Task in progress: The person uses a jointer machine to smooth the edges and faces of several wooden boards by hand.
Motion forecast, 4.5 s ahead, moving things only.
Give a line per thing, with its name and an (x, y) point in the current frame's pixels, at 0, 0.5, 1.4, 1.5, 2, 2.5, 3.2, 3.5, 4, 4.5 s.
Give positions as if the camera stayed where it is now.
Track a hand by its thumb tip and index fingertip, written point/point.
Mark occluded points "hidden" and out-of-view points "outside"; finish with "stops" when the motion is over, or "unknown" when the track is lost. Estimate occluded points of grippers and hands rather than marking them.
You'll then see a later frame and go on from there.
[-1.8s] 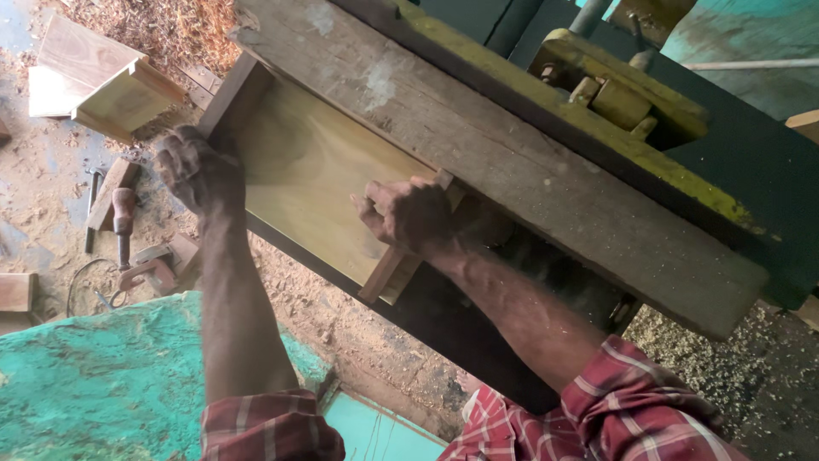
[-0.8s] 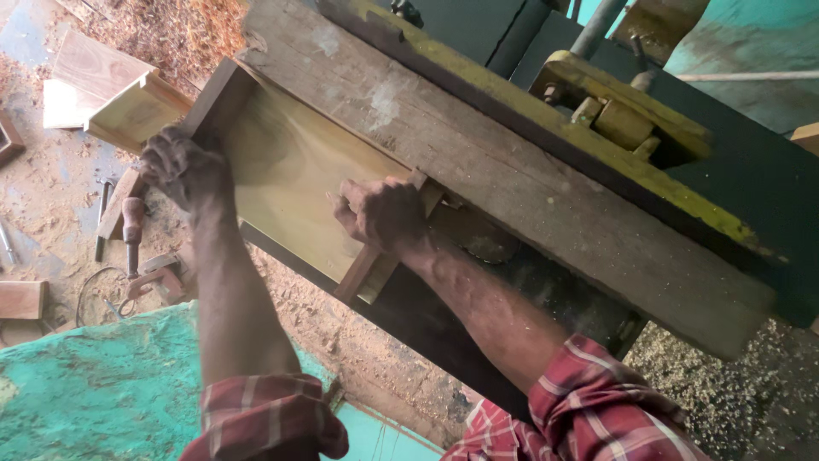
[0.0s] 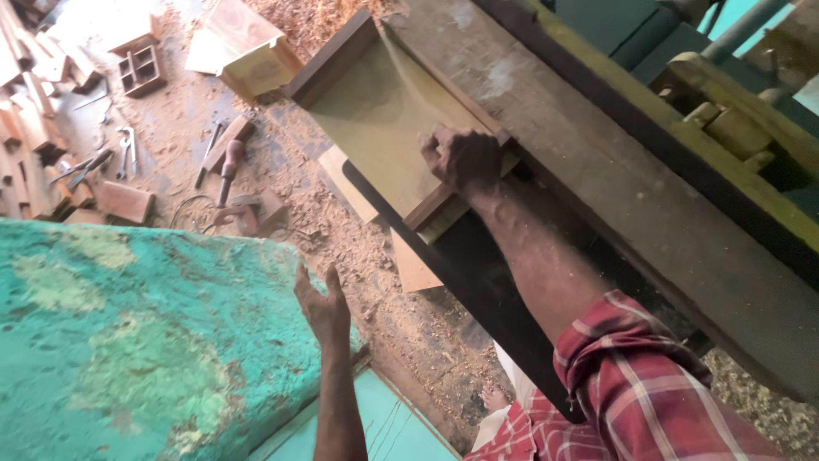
yellowish wooden board with dark end pieces: (397, 125) (406, 162) (490, 296) (488, 297) (476, 282) (461, 275) (449, 266) (445, 255) (430, 243) (424, 234)
left hand: (332, 268)/(298, 262) (296, 307)/(269, 301) (419, 348)/(409, 335) (416, 347)/(402, 335) (401, 331)/(391, 319) (389, 325)/(384, 312) (375, 316)/(375, 302) (370, 307)/(371, 292) (358, 292)/(362, 280) (351, 284)/(357, 272)
right hand: (422, 138)/(437, 146) (431, 202)/(448, 201) (542, 297)/(546, 242) (538, 298)/(543, 242) (523, 288)/(530, 230) (507, 277)/(514, 220) (489, 266)/(497, 208) (487, 258)/(493, 201) (474, 243)/(480, 186) (465, 234)/(471, 177)

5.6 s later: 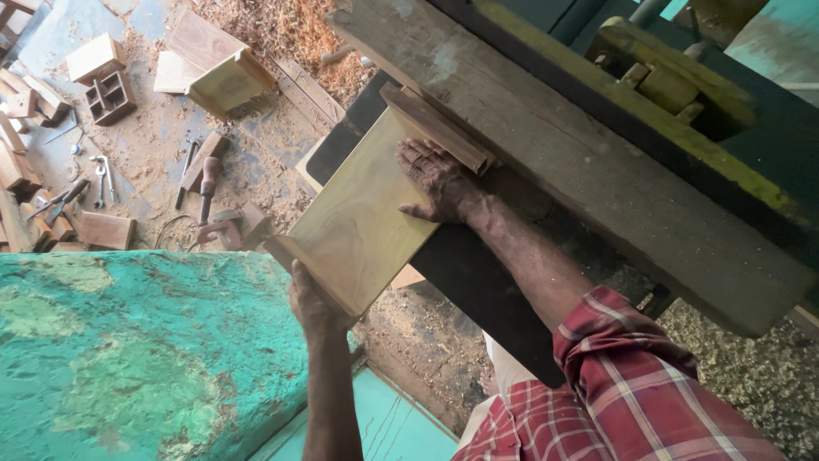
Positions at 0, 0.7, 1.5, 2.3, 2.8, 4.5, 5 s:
yellowish wooden board with dark end pieces: (363, 213) (352, 210) (343, 208) (338, 200) (310, 201) (236, 146) (238, 94)
left hand: (295, 265)/(309, 254) (289, 263)/(296, 259) (284, 260)/(293, 252) (279, 253)/(289, 245) (275, 245)/(282, 237) (263, 183)/(270, 187) (343, 183)/(346, 193)
right hand: (403, 208)/(403, 153) (396, 204)/(396, 149) (392, 201)/(389, 147) (386, 198)/(383, 145) (377, 194)/(374, 142) (405, 198)/(407, 165) unknown

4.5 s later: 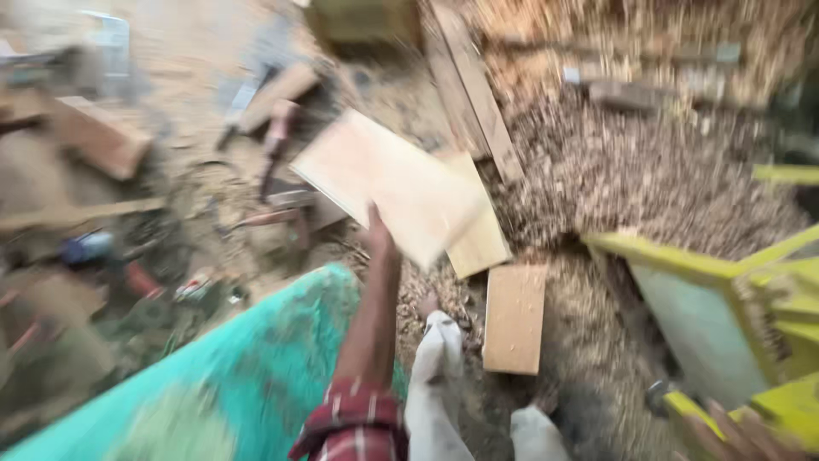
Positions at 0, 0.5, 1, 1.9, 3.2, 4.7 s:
yellowish wooden board with dark end pieces: (390, 186) (386, 109) stops
tan wooden board with light end pieces: (476, 230) (476, 230) (474, 215) hidden outside outside
left hand: (371, 202)/(371, 201) (445, 202)/(439, 211) (446, 230)/(442, 234) outside outside outside

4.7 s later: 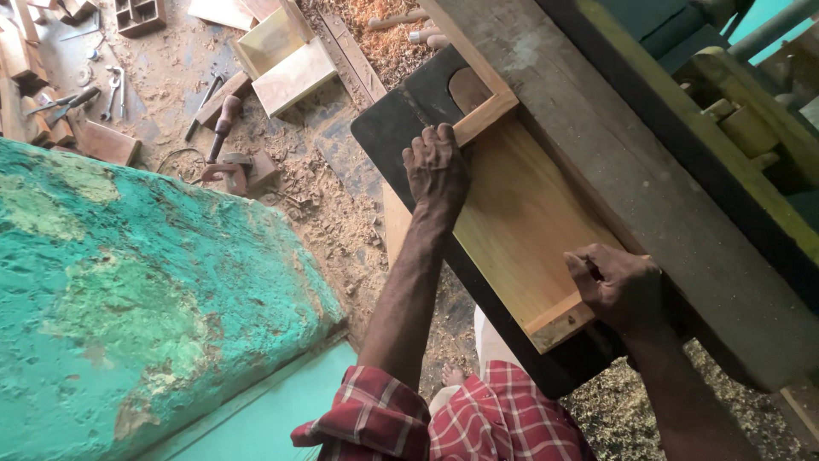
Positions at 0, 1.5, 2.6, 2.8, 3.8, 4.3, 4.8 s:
tan wooden board with light end pieces: (522, 218) (498, 186) (475, 135) (469, 124) (454, 99) (441, 94) (421, 124)
left hand: (461, 141)/(446, 137) (426, 115)/(420, 106) (394, 78)/(384, 64) (389, 67)/(378, 50) (391, 35)/(360, 24) (382, 31)/(352, 18) (348, 72)/(330, 53)
right hand: (568, 256)/(577, 258) (541, 214)/(548, 225) (510, 159)/(524, 168) (500, 148)/(514, 158) (474, 116)/(493, 126) (462, 110)/(483, 118) (448, 138)/(466, 141)

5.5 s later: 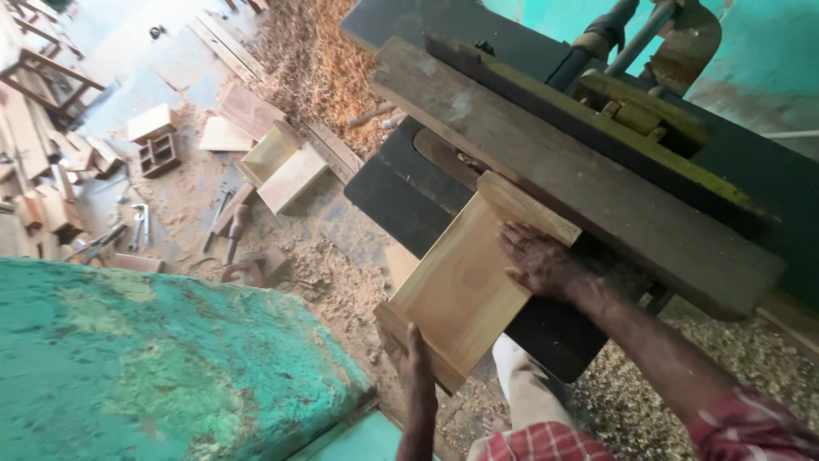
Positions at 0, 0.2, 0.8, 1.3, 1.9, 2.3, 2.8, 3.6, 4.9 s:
tan wooden board with light end pieces: (467, 282) (472, 281) (454, 274) (433, 266) (421, 248) (407, 237) (398, 231) (392, 226) (383, 225)
left hand: (413, 327)/(376, 320) (414, 324)/(380, 318) (390, 320)/(376, 317) (369, 313)/(358, 303) (351, 292)/(354, 280) (338, 282)/(343, 270) (328, 274)/(333, 264) (322, 271)/(326, 260) (314, 266)/(318, 258)
right hand: (506, 272)/(498, 235) (502, 268)/(497, 227) (482, 265)/(480, 219) (460, 256)/(458, 216) (447, 238)/(444, 198) (432, 230)/(430, 188) (422, 222)/(420, 182) (415, 218)/(413, 178) (405, 214)/(403, 174)

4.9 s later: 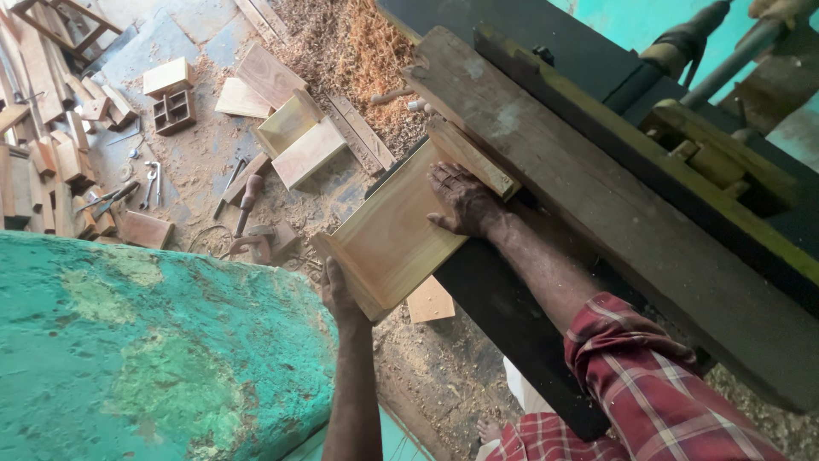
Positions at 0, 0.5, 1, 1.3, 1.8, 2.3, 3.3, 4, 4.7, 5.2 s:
tan wooden board with light end pieces: (406, 227) (435, 259) (570, 330) (582, 301) (566, 280) (540, 256) (480, 196) (450, 155) (469, 206) (634, 320)
left hand: (329, 265)/(332, 254) (405, 357)/(383, 343) (495, 286)/(457, 261) (484, 235)/(478, 216) (485, 214)/(469, 202) (464, 197)/(451, 185) (404, 150)/(399, 131) (380, 111)/(368, 96) (387, 146)/(380, 141) (544, 244)/(527, 237)
right hand: (430, 217)/(432, 174) (416, 303)/(415, 285) (613, 435)/(611, 405) (621, 403)/(630, 380) (595, 333)/(616, 338) (570, 303)/(593, 312) (501, 230)/(522, 241) (463, 183)/(483, 196) (490, 235)/(502, 244) (669, 367)/(687, 375)

